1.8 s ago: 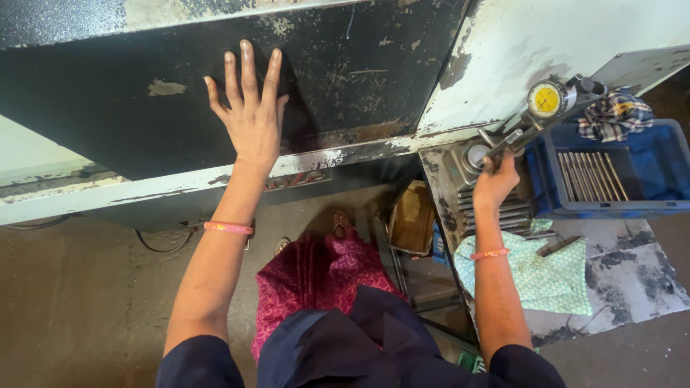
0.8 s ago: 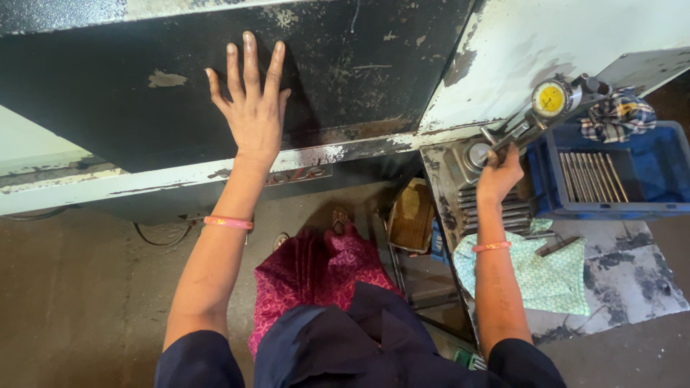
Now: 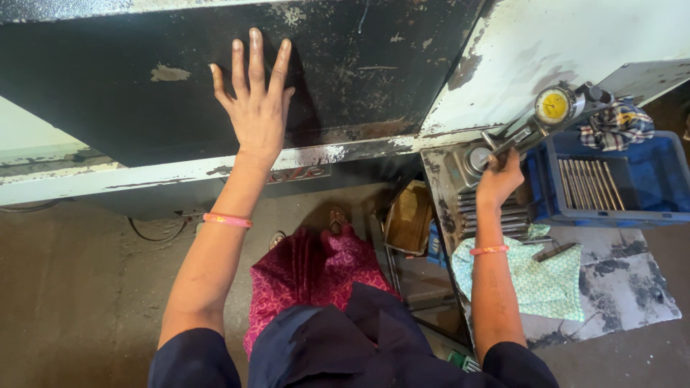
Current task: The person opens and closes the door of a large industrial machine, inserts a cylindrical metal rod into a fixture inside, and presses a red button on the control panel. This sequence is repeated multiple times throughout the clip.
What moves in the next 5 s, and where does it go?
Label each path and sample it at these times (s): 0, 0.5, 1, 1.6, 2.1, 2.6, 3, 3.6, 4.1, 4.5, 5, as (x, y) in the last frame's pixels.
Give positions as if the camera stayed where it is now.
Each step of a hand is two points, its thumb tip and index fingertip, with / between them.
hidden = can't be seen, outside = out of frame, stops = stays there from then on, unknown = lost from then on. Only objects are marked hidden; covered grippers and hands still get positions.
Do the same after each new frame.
metal rod with shiny machined end: (511, 143) (510, 144) (511, 143) (512, 145) (513, 144) (509, 209) (485, 245) (510, 252) (481, 235) (453, 238) (482, 249)
small black U-shaped snap gauge: hidden hidden hidden hidden hidden (486, 252) (486, 252) (505, 259) (451, 235) (436, 236) (431, 228)
right hand: (492, 158)/(507, 146) (492, 157)/(508, 146) (492, 158)/(507, 146) (491, 158)/(506, 147) (491, 158)/(509, 148) (503, 219)/(506, 217) (481, 261)/(494, 256) (499, 265)/(505, 265) (481, 252)/(472, 246) (452, 253)/(446, 252) (489, 257)/(472, 257)

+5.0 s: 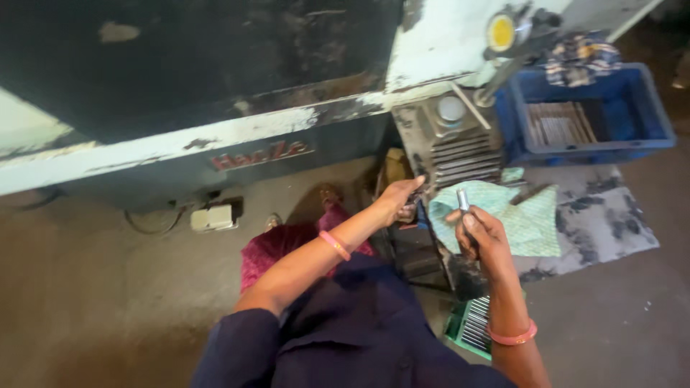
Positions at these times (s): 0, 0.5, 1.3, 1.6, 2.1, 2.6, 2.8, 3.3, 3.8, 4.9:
metal rod with shiny machined end: (467, 213) (590, 124) (584, 116) (582, 141) stops
dark cylindrical metal rod: (532, 192) (532, 192) (532, 192) (533, 193) (536, 194) (472, 193) (427, 204) (380, 188) (352, 150) (425, 27)
small black U-shaped snap gauge: (415, 197) (467, 228) (471, 238) (478, 235) (469, 240) (469, 240) (469, 240) (469, 240) hidden hidden
left hand: (423, 179)/(427, 189) (461, 225)/(474, 215) (458, 240)/(482, 229) (462, 242)/(486, 235) (424, 236)/(441, 222) (429, 218)/(439, 193) (422, 214)/(429, 190) (368, 179)/(378, 172) (327, 151)/(338, 145) outside
right hand: (466, 217)/(451, 219) (593, 134)/(598, 126) (605, 101)/(608, 91) (505, 166)/(504, 159) (505, 198)/(503, 187) (478, 195)/(472, 179) (442, 204)/(433, 187) (397, 197)/(394, 188) (382, 151)/(381, 138) (425, 45)/(419, 31)

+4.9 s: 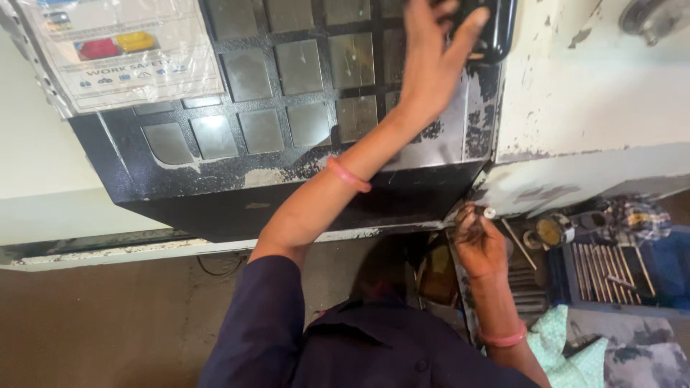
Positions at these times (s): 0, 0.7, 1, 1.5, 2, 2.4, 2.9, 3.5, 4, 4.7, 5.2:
dark cylindrical metal rod: (483, 217) (469, 232) (463, 233) (460, 235) (457, 235) (457, 237) (464, 241) (464, 241) (452, 241) (465, 255) (463, 247)
left hand: (485, 24)/outside (518, 21)/outside (523, 25)/outside (518, 23)/outside (514, 25)/outside (516, 35)/outside (510, 34)/outside (511, 34)/outside (512, 33)/outside (493, 44)/(472, 11) (451, 53)/(433, 23)
right hand: (482, 218)/(477, 205) (469, 236)/(460, 231) (466, 234)/(456, 230) (466, 235)/(459, 230) (464, 237)/(458, 231) (463, 238)/(457, 232) (468, 244)/(464, 237) (468, 244)/(463, 237) (464, 243)/(458, 236) (474, 252)/(467, 249) (472, 246)/(467, 243)

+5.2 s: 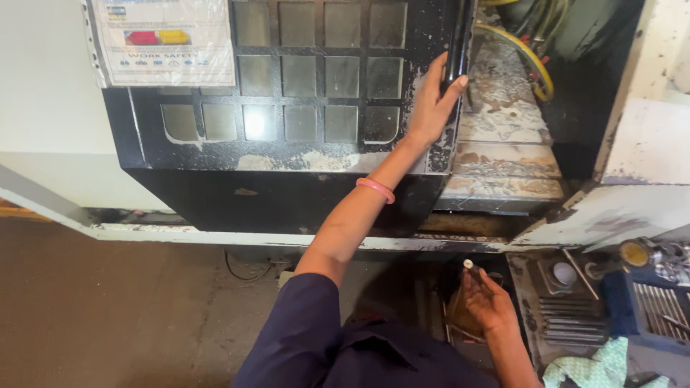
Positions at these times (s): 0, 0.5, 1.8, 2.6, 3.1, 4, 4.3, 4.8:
black sliding machine door with grid window: (286, 88) (286, 88) (303, 45) (308, 76) stops
dark cylindrical metal rod: (472, 271) (477, 204) hidden (424, 31) (430, 31) (435, 37) stops
metal rod with shiny machined end: hidden hidden (423, 32) (434, 43) (432, 59) (425, 76) stops
left hand: (466, 80)/(452, 54) (433, 81)/(415, 58) (380, 101)/(358, 88) (382, 108)/(359, 96) (388, 106)/(366, 92) (390, 106)/(368, 83) (393, 108)/(370, 87) (396, 109)/(374, 89)
right hand: (483, 272)/(479, 268) (489, 203)/(484, 200) (440, 23)/(433, 24) (462, 12)/(443, 23) (424, 50)/(446, 31) (418, 65)/(446, 35) stops

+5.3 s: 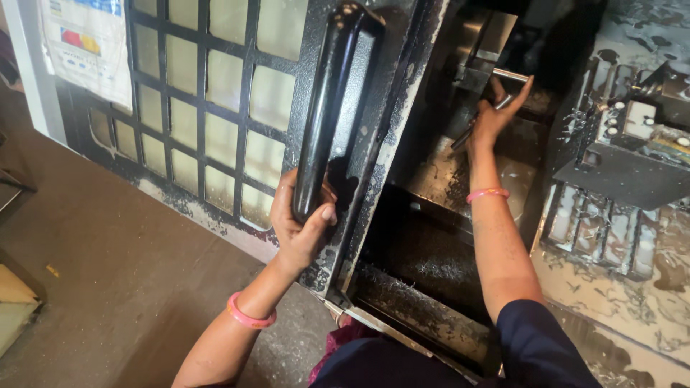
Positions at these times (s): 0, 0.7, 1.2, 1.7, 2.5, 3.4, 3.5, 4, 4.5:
black sliding machine door with grid window: (221, 108) (221, 108) (221, 108) (221, 108) (221, 108) (210, 114) (226, 107) (240, 92) (268, 99)
dark cylindrical metal rod: (510, 75) (502, 73) (497, 65) (502, 61) (481, 57) (481, 57) hidden hidden hidden
metal rod with shiny machined end: (481, 122) (472, 118) (471, 110) (497, 94) (484, 192) outside outside outside outside
left hand: (331, 204)/(314, 170) (319, 194)/(305, 160) (316, 190)/(301, 157) (321, 191)/(307, 162) (314, 178)/(298, 144) (299, 158)/(283, 120) (313, 163)/(290, 119) (387, 203)/(347, 116) (464, 246)/(450, 137)
right hand: (480, 103)/(534, 77) (469, 101)/(522, 77) (468, 88)/(517, 67) (497, 67)/(523, 61) (480, 154)/(484, 152) outside outside outside outside

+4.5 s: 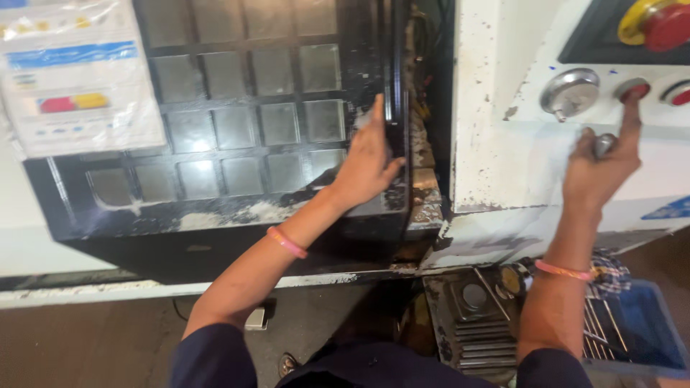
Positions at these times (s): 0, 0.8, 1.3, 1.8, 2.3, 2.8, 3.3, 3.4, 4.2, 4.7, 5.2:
black sliding machine door with grid window: (226, 119) (265, 256) stops
metal rod with shiny machined end: (602, 145) (559, 288) (439, 308) (403, 311) (391, 323) outside (475, 381) (473, 380) outside outside outside
left hand: (400, 163)/(375, 99) (427, 162)/(408, 95) (392, 228)/(395, 198) (301, 374)/(313, 353) outside outside outside outside outside outside outside
right hand: (588, 139)/(630, 96) (563, 247)/(550, 242) (420, 307)/(420, 307) (391, 314)/(395, 314) (379, 322)/(379, 326) (458, 364)/(453, 364) outside outside/(462, 385) outside/(482, 380) outside outside

